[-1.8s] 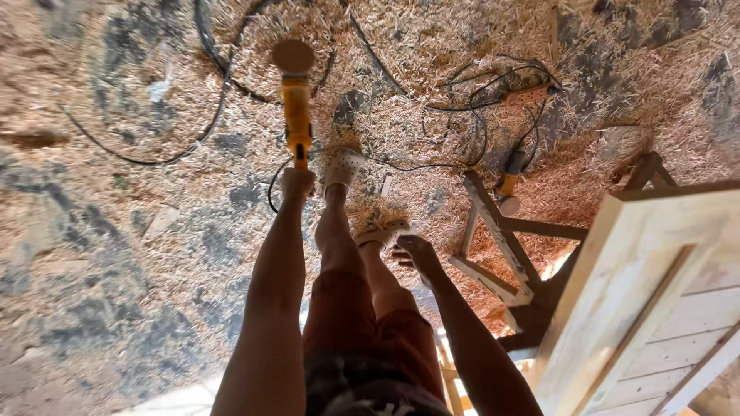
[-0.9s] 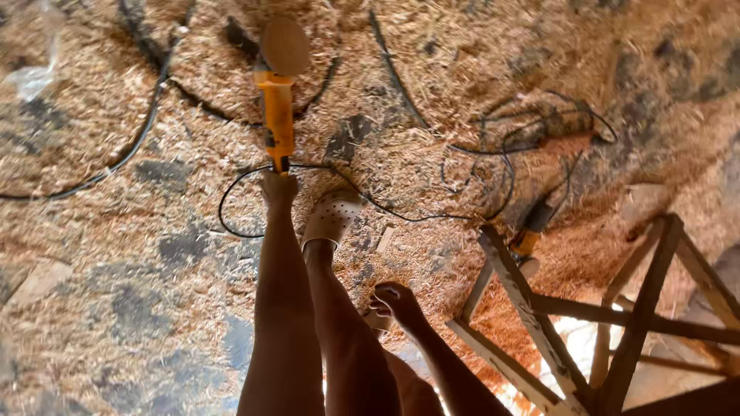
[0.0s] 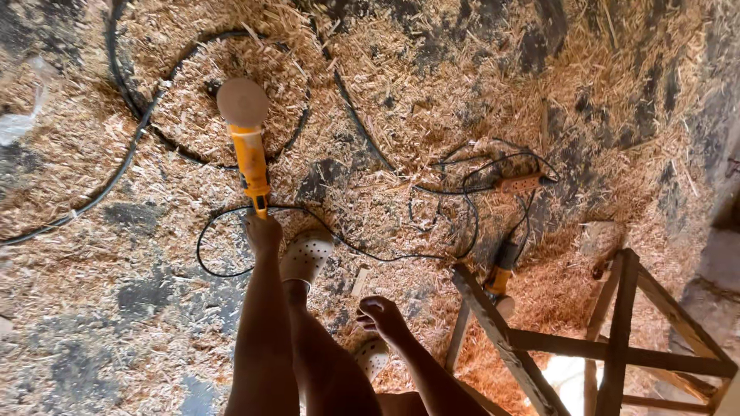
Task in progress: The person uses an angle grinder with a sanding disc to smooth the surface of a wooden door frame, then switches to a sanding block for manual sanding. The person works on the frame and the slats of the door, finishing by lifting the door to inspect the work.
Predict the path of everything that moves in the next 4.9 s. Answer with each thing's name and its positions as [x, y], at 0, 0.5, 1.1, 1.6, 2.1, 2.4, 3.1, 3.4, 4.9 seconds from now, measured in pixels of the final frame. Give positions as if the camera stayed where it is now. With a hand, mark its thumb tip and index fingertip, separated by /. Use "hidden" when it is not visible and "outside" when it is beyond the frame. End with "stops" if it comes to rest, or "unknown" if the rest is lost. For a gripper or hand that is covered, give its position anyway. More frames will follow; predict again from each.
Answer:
left hand: [270, 217]/[254, 217] [294, 280]/[277, 268] outside outside outside outside outside outside outside
right hand: [362, 309]/[360, 308] [385, 362]/[380, 355] outside outside outside outside outside outside outside

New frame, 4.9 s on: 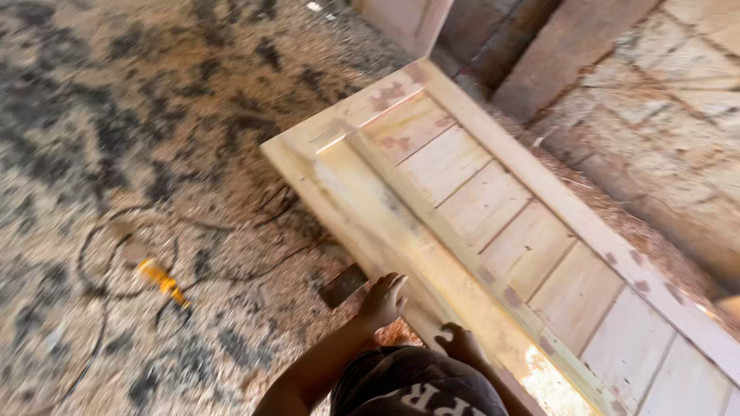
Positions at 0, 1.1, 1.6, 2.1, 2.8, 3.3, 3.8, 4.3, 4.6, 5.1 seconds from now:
left hand: [402, 298]/[402, 276] [397, 299]/[404, 280] [392, 308]/[398, 281] [384, 307]/[398, 281] [384, 270]/[375, 244] [358, 223]/[336, 213] [363, 226]/[344, 215] stops
right hand: [432, 338]/[438, 327] [463, 332]/[486, 326] [467, 326]/[493, 323] [464, 327]/[494, 327] [460, 335]/[498, 338] [452, 323]/[460, 310] [406, 256]/[398, 241] [390, 255]/[391, 237] [386, 246]/[390, 230] [385, 237]/[390, 218]

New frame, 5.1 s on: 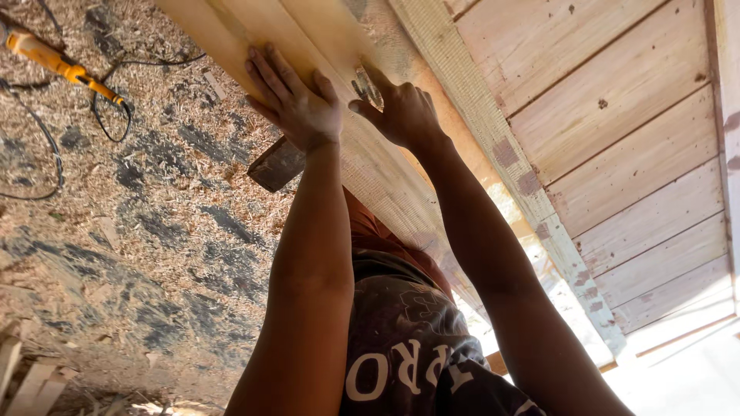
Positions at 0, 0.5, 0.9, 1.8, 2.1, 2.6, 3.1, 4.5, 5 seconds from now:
right hand: [349, 109]/[364, 55] [374, 128]/[392, 81] [376, 121]/[395, 68] [383, 96]/[411, 52] [392, 109]/[423, 70] [381, 149]/[395, 108] [386, 170]/[396, 133] [381, 170]/[395, 126] [387, 181]/[397, 138]

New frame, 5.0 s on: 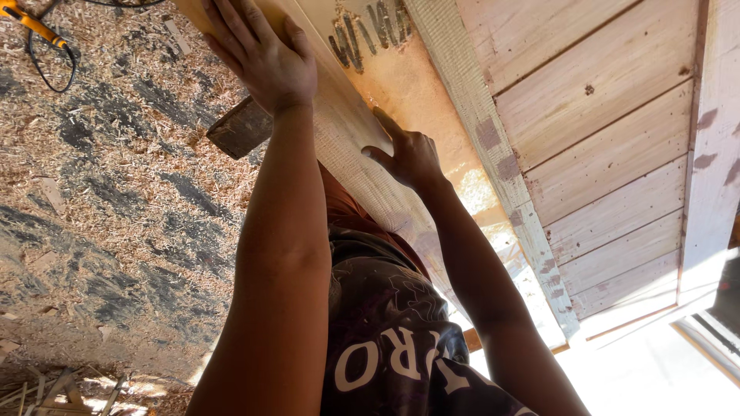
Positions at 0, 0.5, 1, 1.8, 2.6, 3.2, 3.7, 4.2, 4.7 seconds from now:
right hand: [362, 154]/[375, 108] [368, 140]/[383, 98] [373, 132]/[391, 86] [391, 130]/[413, 92] [399, 119]/[423, 82] [419, 131]/[442, 100] [397, 162]/[443, 140] [395, 159]/[441, 137] [398, 160]/[435, 145]

